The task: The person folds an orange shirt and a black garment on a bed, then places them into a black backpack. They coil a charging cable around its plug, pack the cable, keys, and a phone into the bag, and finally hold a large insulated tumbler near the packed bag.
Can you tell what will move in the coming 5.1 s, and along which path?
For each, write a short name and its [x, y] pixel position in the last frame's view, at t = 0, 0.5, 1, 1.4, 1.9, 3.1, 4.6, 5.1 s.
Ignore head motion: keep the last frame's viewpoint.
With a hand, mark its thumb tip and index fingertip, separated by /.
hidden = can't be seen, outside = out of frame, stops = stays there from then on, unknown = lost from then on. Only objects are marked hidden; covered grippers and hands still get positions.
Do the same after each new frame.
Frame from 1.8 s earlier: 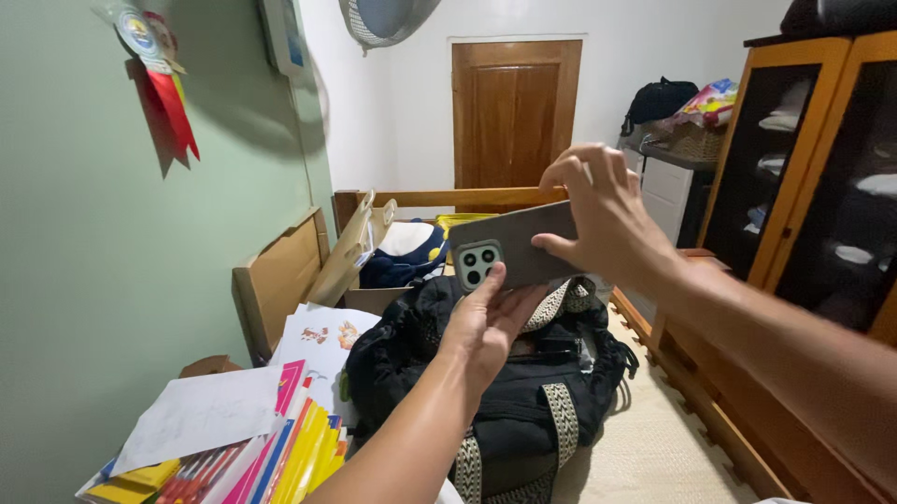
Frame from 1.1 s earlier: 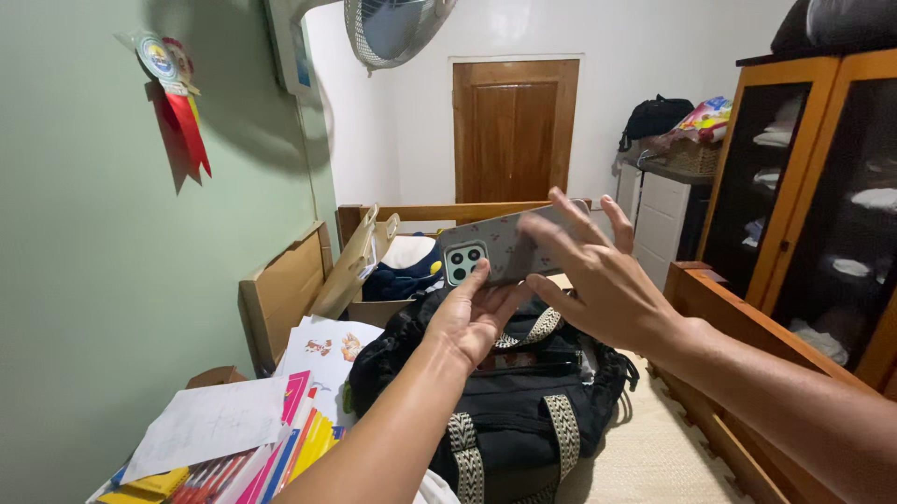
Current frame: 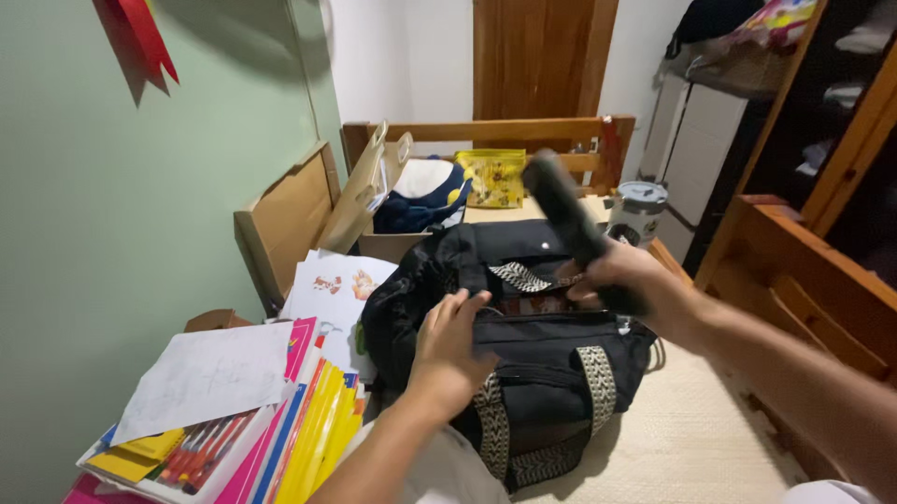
phone in gray patterned case: [580, 231] [508, 297] [472, 308] [457, 356] hidden hidden hidden hidden
black bag with patterned straps: [510, 343] [504, 341] [510, 330] [516, 323] [514, 323] [531, 319] [525, 341] [525, 341]
white insulated tumbler with gray lid: [635, 216] [635, 216] [635, 216] [635, 216] [635, 216] [635, 216] [635, 216] [656, 224]
left hand: [494, 357]/[479, 293] [496, 427]/[479, 390] [492, 426]/[485, 396] [484, 417]/[481, 389] [401, 349]/[414, 328] [580, 413]/[570, 389] [542, 393]/[541, 350] [544, 395]/[543, 348]
right hand: [586, 277]/[580, 242] [523, 295]/[506, 315] [507, 317]/[477, 305] [485, 380]/[448, 347] [468, 323]/[464, 324] [579, 238]/[545, 197] [619, 242]/[618, 202] [632, 229]/[644, 185]

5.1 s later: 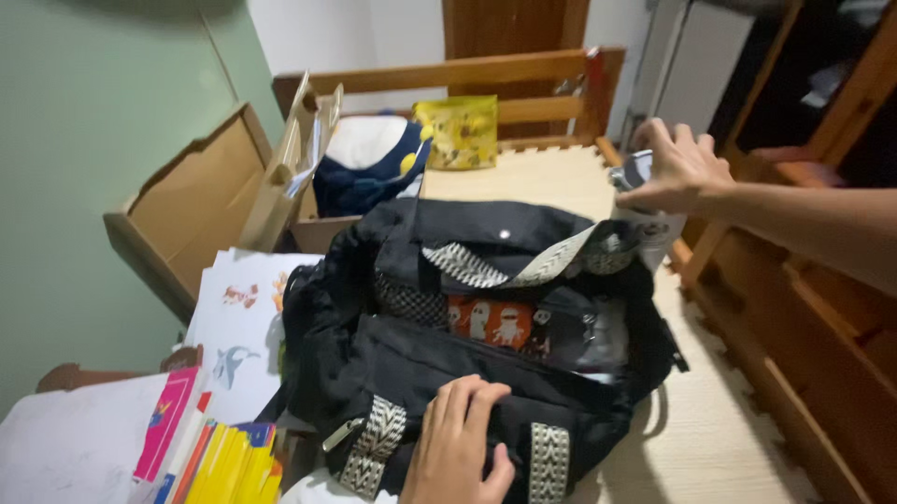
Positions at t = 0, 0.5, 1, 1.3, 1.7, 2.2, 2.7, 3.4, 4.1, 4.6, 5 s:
white insulated tumbler with gray lid: [650, 213] [659, 218] hidden hidden hidden hidden outside hidden hidden hidden hidden
left hand: [498, 454]/[498, 390] [475, 294]/[470, 253] [460, 229]/[522, 169] [467, 177]/[551, 161] [536, 178]/[570, 135] [611, 434]/[465, 260] [568, 376]/[392, 253] [682, 431]/[423, 228] [647, 480]/[494, 286] [660, 408]/[501, 272] [520, 320]/[535, 281]
right hand: [619, 209]/[635, 148] [610, 58]/[599, 12] outside outside unknown

